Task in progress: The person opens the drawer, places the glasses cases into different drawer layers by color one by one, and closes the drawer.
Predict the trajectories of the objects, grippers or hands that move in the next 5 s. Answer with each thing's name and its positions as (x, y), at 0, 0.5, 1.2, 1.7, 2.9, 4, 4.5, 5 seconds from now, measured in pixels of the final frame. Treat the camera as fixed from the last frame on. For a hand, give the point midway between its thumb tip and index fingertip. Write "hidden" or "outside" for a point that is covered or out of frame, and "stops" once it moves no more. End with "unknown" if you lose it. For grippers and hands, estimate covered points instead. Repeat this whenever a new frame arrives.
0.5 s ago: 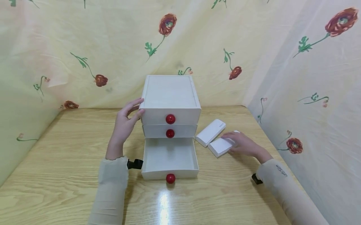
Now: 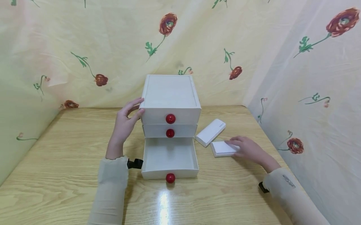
white rectangular case: (230, 148) (232, 150) (229, 148) (222, 148) (184, 150) (169, 150) stops
right hand: (235, 148) (237, 150) (236, 149) (229, 150) (192, 153) (176, 152) stops

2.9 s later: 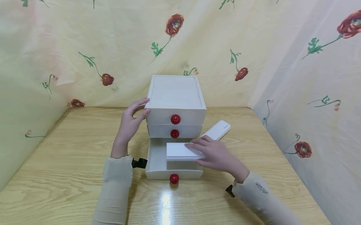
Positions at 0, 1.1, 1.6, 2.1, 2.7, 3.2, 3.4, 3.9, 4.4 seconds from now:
white rectangular case: (189, 151) (173, 150) stops
right hand: (196, 154) (180, 152) (180, 152) (180, 154) (182, 153) (182, 152) (183, 152) (191, 152) (205, 148)

